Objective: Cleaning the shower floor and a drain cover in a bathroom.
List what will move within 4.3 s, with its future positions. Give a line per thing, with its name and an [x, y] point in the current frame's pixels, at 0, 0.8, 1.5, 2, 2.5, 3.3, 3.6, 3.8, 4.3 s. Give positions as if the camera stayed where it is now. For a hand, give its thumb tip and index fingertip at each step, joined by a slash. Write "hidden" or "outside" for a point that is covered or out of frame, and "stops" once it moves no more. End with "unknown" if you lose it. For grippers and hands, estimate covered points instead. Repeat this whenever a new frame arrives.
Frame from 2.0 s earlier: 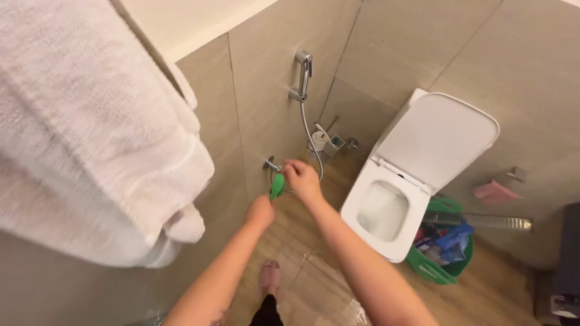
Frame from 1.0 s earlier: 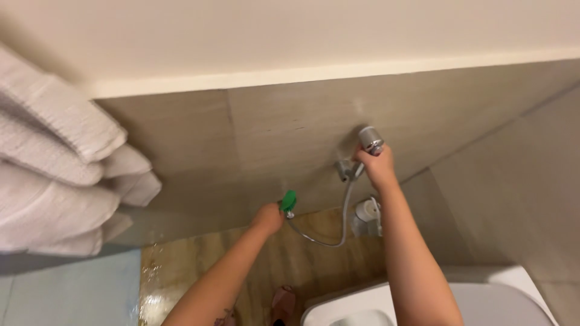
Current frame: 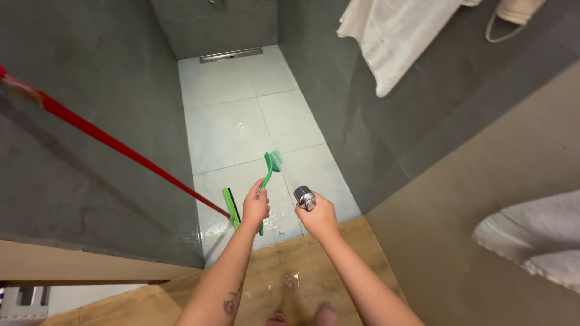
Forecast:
green scrub brush: [269, 172] [247, 140] [251, 159] [330, 206] [465, 323] outside outside outside outside
chrome handheld bidet sprayer: [306, 199] [291, 161] [299, 161] [398, 248] outside outside outside stops
left hand: [266, 190]/[264, 180] [245, 164]/[242, 151] [250, 176]/[246, 171] [324, 221]/[324, 220] outside outside outside outside outside
right hand: [299, 206]/[303, 203] [287, 171]/[289, 169] [291, 171]/[297, 171] [380, 250]/[397, 241] outside outside outside outside outside

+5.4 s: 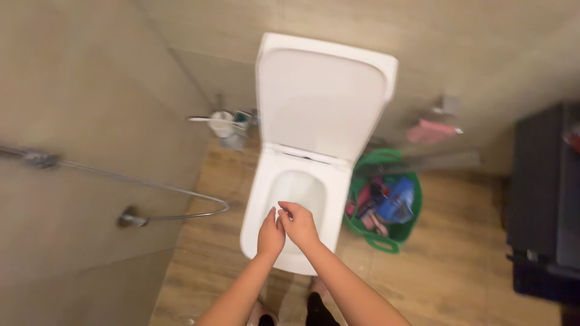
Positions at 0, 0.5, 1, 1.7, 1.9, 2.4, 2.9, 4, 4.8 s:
chrome handheld bidet sprayer: [11, 152] [11, 152] [15, 121] outside outside outside outside hidden outside
left hand: [280, 218]/[274, 208] [125, 195]/[108, 189] [54, 184]/[61, 180] outside outside outside outside outside outside
right hand: [280, 211]/[280, 202] [90, 173]/[89, 153] [23, 137]/[39, 129] outside outside outside unknown

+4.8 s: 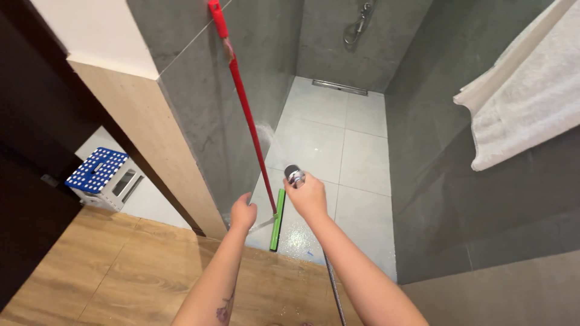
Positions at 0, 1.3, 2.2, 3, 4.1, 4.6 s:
chrome handheld bidet sprayer: [295, 177] [239, 243] [290, 280] [292, 273] [364, 305] outside
left hand: [252, 203]/[249, 192] [219, 253]/[217, 243] [251, 262]/[253, 251] [272, 266]/[271, 255] [311, 279]/[314, 266] [341, 279]/[344, 265]
right hand: [285, 180]/[296, 183] [241, 251]/[248, 247] [293, 286]/[297, 287] [293, 279]/[298, 279] [360, 307]/[367, 310] outside

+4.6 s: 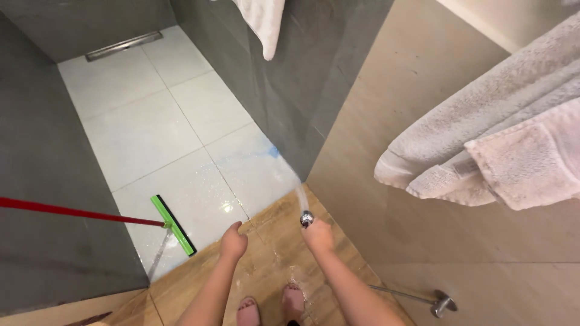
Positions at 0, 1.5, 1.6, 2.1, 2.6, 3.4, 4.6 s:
chrome handheld bidet sprayer: [307, 219] [278, 179] [278, 182] [256, 167] [218, 64] [206, 26] [224, 60]
left hand: [242, 235]/[238, 221] [208, 210]/[206, 199] [208, 214]/[206, 202] [195, 221]/[196, 209] [184, 210]/[187, 197] [183, 209]/[185, 196] [169, 212]/[173, 198]
right hand: [303, 227]/[312, 224] [265, 185]/[277, 192] [263, 188]/[274, 197] [241, 174]/[252, 181] [193, 70]/[215, 85] [175, 29]/[202, 44] [209, 62]/[228, 71]

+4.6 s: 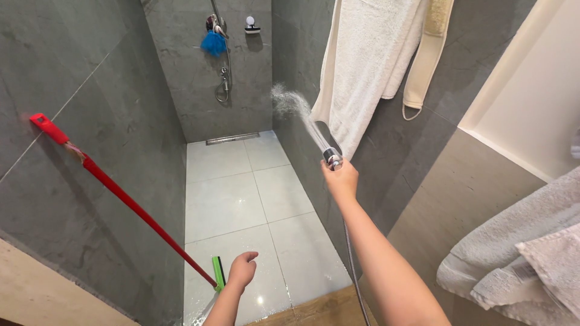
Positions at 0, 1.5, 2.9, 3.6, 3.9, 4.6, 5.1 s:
chrome handheld bidet sprayer: [333, 160] [376, 301] outside outside outside outside [366, 294]
left hand: [252, 264]/[256, 253] outside outside outside outside outside [295, 294]/[298, 287]
right hand: [324, 160]/[333, 167] [369, 303]/[375, 312] outside outside outside outside [362, 298]/[368, 301]

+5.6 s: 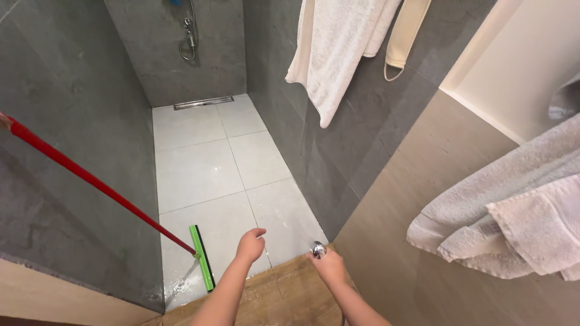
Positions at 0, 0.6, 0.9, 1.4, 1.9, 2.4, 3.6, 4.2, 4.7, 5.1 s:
chrome handheld bidet sprayer: [318, 251] [308, 247] [295, 227] [310, 212] [257, 235] [263, 185] [267, 160] [279, 190] [309, 178] [311, 146]
left hand: [262, 238]/[264, 230] [244, 250]/[246, 241] [240, 253]/[241, 244] [232, 257]/[233, 248] [231, 259]/[232, 250] [209, 264]/[211, 254] [208, 250]/[210, 240] [222, 251]/[225, 241] [229, 247]/[232, 237] [232, 233]/[235, 224]
right hand: [309, 253]/[321, 254] [298, 248]/[308, 251] [282, 231]/[292, 238] [299, 213]/[306, 223] [245, 243]/[254, 247] [247, 187]/[257, 194] [247, 161]/[257, 163] [264, 192]/[274, 199] [298, 179]/[305, 187] [299, 147]/[310, 156]

